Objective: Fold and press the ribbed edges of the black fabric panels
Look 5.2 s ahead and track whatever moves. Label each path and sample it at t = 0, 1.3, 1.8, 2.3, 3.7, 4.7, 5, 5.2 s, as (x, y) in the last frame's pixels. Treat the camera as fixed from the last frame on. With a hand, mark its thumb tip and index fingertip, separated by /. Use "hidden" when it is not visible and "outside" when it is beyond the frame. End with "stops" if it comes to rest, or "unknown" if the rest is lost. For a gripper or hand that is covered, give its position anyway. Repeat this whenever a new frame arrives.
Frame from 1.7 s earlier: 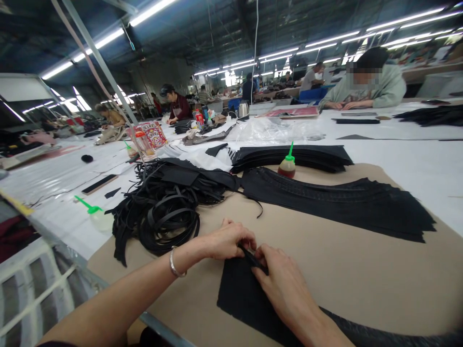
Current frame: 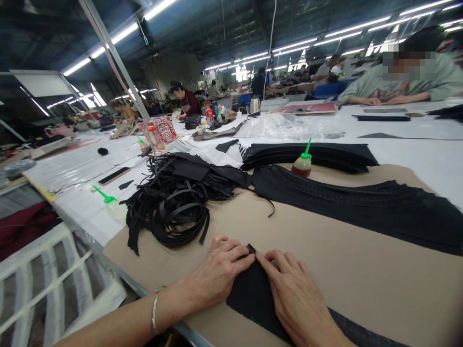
curved black fabric panel with ribbed edge: (336, 330) (331, 320) (296, 333) outside outside outside outside outside
left hand: (242, 267)/(260, 259) (238, 273)/(255, 260) (241, 277)/(254, 261) (236, 272)/(255, 265) (267, 276)/(286, 286) (273, 282)/(295, 292) (275, 292)/(300, 294) (274, 294)/(300, 297)
right hand: (276, 274)/(255, 255) (266, 272)/(247, 250) (261, 264)/(246, 248) (277, 272)/(258, 248) (300, 297)/(299, 295) (313, 304)/(303, 307) (325, 311)/(315, 320) (332, 317)/(324, 330)

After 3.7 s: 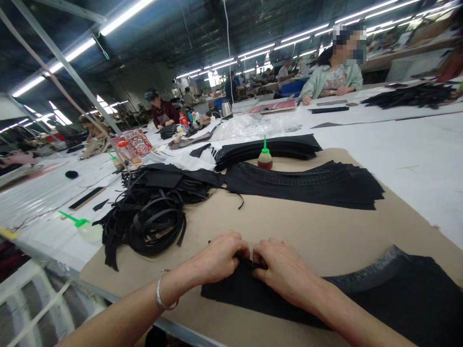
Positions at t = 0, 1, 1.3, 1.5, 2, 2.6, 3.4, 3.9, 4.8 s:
curved black fabric panel with ribbed edge: (318, 305) (320, 301) (323, 304) (327, 304) (333, 306) (326, 319) (317, 334) (315, 338) (315, 338)
left hand: (233, 258)/(249, 263) (237, 262)/(256, 266) (239, 270)/(259, 267) (238, 271)/(259, 268) (248, 280)/(271, 272) (260, 290)/(278, 274) (262, 292)/(280, 282) (274, 323)/(286, 300) (277, 302)/(295, 308)
right hand: (259, 269)/(258, 268) (269, 272)/(261, 276) (277, 274)/(269, 283) (281, 277)/(276, 288) (290, 282)/(282, 293) (283, 286)/(278, 294) (294, 301)/(286, 309) (316, 313)/(312, 325) (314, 317)/(313, 319)

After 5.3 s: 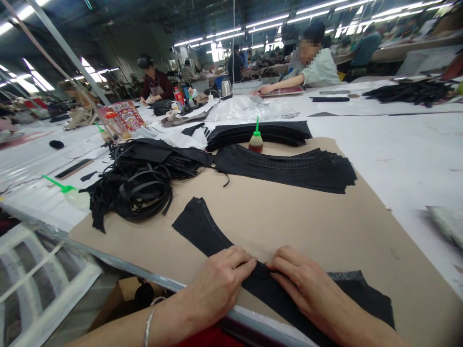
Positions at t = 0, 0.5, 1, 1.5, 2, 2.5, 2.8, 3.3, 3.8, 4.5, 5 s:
curved black fabric panel with ribbed edge: (268, 286) (262, 278) (264, 279) (268, 282) (270, 284) (266, 283) (255, 276) (260, 279) (254, 274) (251, 273) (250, 270)
left hand: (244, 271)/(261, 269) (241, 256)/(257, 254) (246, 269)/(265, 261) (247, 271)/(268, 264) (239, 280)/(264, 266) (243, 275)/(262, 265) (234, 270)/(249, 257) (256, 266)/(270, 261) (262, 272)/(282, 282) (268, 287)/(290, 282) (279, 297)/(303, 290)
right hand: (275, 271)/(266, 279) (272, 265)/(264, 269) (275, 268)/(269, 273) (280, 270)/(273, 275) (291, 276)/(285, 282) (291, 279)/(285, 286) (289, 278)/(286, 286) (279, 272)/(276, 275) (291, 282)/(288, 286) (314, 295)/(305, 301) (328, 304)/(315, 305)

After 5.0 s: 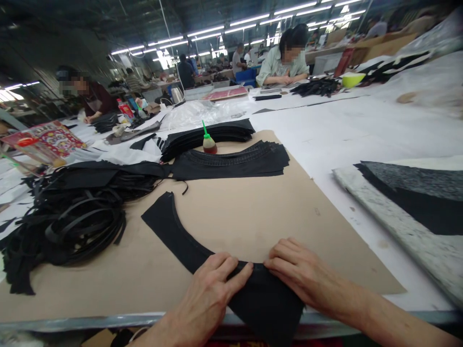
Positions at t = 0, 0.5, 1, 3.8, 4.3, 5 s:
curved black fabric panel with ribbed edge: (210, 268) (214, 268) (216, 271) (210, 255) (204, 253) (207, 276)
left hand: (238, 281)/(255, 267) (244, 280)/(267, 265) (256, 284)/(273, 269) (190, 264)/(199, 247) (185, 263)/(189, 270) (201, 262)/(211, 259)
right hand: (273, 270)/(267, 275) (284, 270)/(278, 274) (296, 274)/(285, 272) (234, 253)/(233, 241) (205, 250)/(218, 253) (215, 264)/(220, 266)

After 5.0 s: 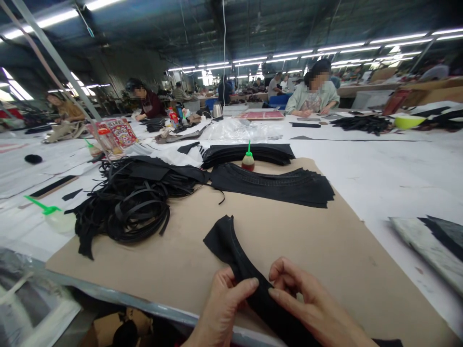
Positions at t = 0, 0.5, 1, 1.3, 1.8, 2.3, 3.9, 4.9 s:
curved black fabric panel with ribbed edge: (262, 297) (265, 306) (267, 314) (267, 318) (264, 319) (269, 318) (267, 314) (240, 266)
left hand: (261, 280)/(264, 280) (261, 283)/(262, 293) (261, 290)/(258, 309) (264, 292)/(263, 303) (263, 292)/(262, 296) (271, 294)/(274, 291) (274, 292)/(274, 285) (217, 214)/(217, 208)
right hand: (268, 286)/(272, 290) (274, 285)/(269, 299) (275, 288)/(273, 310) (276, 289)/(274, 309) (278, 294)/(276, 311) (277, 291)/(268, 295) (273, 283)/(266, 300) unknown

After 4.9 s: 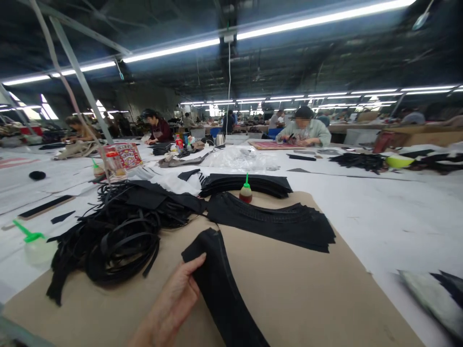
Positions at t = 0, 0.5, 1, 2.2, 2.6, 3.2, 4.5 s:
curved black fabric panel with ribbed edge: (235, 318) (258, 224) (287, 223) stops
left hand: (210, 255)/(211, 246) (220, 204)/(212, 192) (251, 229)/(253, 224) outside outside outside unknown

